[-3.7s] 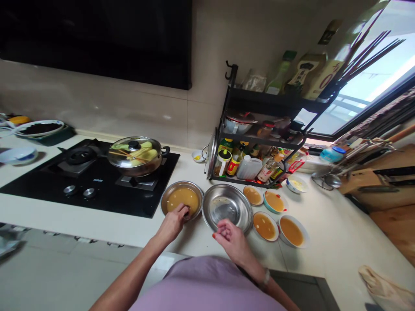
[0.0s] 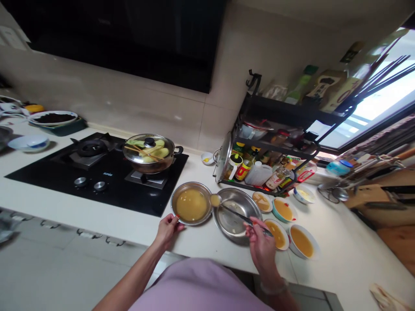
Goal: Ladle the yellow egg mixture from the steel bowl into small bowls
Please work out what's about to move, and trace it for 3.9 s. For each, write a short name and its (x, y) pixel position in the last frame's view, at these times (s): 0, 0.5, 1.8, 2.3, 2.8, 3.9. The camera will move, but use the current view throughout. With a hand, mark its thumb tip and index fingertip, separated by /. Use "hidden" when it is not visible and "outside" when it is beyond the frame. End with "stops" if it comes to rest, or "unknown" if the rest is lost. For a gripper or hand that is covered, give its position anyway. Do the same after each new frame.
small steel ladle: (239, 215) (243, 218) (248, 218) (238, 216) (214, 215) (250, 222)
right hand: (253, 221)/(251, 218) (252, 239)/(246, 231) (262, 225)/(261, 221) (248, 236)/(242, 227) (222, 218)/(219, 216) (260, 233)/(258, 228)

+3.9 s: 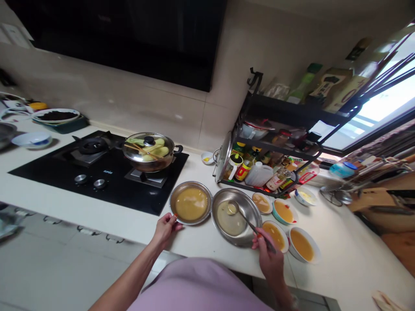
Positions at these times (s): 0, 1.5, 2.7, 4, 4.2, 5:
small steel ladle: (248, 223) (245, 218) (215, 213) (225, 218) (214, 216) (227, 215)
right hand: (259, 235)/(256, 229) (260, 227)/(257, 223) (226, 216)/(225, 214) (237, 235)/(231, 227) (220, 225)/(215, 220) (242, 220)/(240, 217)

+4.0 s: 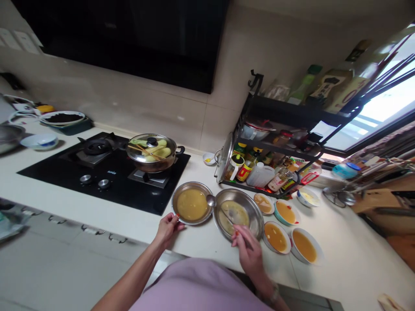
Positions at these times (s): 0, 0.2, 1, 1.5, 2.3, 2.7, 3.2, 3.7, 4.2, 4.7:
small steel ladle: (227, 218) (216, 216) (229, 215) (247, 222) (217, 213) (223, 213) (250, 221) (224, 217) (214, 214) (220, 213)
left hand: (183, 213)/(174, 221) (183, 213)/(174, 221) (182, 213)/(174, 220) (182, 213)/(174, 220) (182, 213)/(175, 221) (182, 212)/(175, 220) (182, 213)/(174, 220) (182, 213)/(177, 205) (183, 215)/(176, 202) (179, 219)/(172, 202)
right hand: (238, 234)/(233, 227) (222, 224)/(216, 219) (244, 220)/(242, 217) (257, 234)/(254, 228) (225, 216)/(223, 214) (236, 217)/(234, 215) (263, 228)/(262, 225) (232, 232)/(228, 225) (225, 216)/(224, 214) (234, 218)/(234, 216)

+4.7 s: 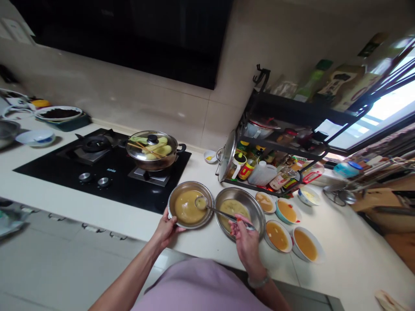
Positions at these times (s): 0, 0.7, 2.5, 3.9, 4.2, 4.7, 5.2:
smaller steel bowl: (191, 205) (188, 202) (204, 212) (210, 213) (209, 214) (211, 213) (217, 215)
small steel ladle: (223, 213) (255, 224) hidden (267, 222) (274, 220) (276, 223) (254, 221)
left hand: (181, 219)/(173, 202) (175, 216)/(170, 197) (196, 230)/(184, 208) (202, 233)/(189, 210) (201, 233)/(187, 210) (202, 232)/(188, 209) (211, 233)/(194, 210)
right hand: (237, 218)/(237, 216) (270, 231)/(267, 228) unknown

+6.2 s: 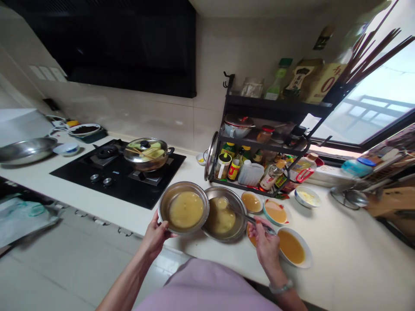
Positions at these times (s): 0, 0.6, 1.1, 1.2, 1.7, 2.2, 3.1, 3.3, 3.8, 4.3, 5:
smaller steel bowl: (184, 207) (184, 209) (182, 210) (182, 209) (176, 206) (173, 206) (173, 203) stops
small steel ladle: (243, 216) (222, 219) (219, 215) (219, 214) (231, 211) (228, 213) (198, 208) (201, 208) (225, 214) (214, 213) (196, 213)
left hand: (172, 223)/(165, 204) (173, 224)/(165, 205) (171, 225)/(162, 205) (169, 225)/(161, 205) (164, 222)/(158, 203) (161, 220)/(155, 204) (161, 215)/(156, 199) stops
right hand: (256, 221)/(255, 218) (233, 233)/(227, 226) (233, 217)/(230, 214) (233, 216)/(232, 213) (245, 215)/(245, 213) (235, 231)/(229, 223) (209, 207)/(210, 207) (213, 208)/(214, 208) (235, 219)/(236, 217) (219, 232)/(214, 224) (208, 215)/(209, 215)

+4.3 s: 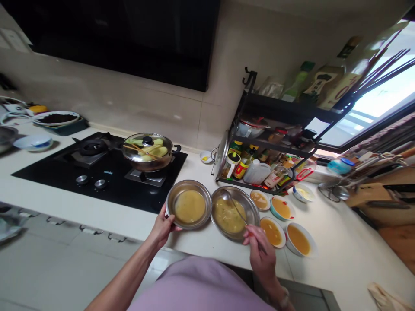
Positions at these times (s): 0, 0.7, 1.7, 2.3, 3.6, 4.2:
small steel ladle: (241, 217) (219, 216) (248, 224) (218, 220) (245, 223) (219, 221)
right hand: (250, 236)/(244, 228) (234, 219)/(232, 218) (258, 243)/(252, 235) (229, 227)/(224, 222) (254, 243)/(248, 236) (232, 226)/(227, 222)

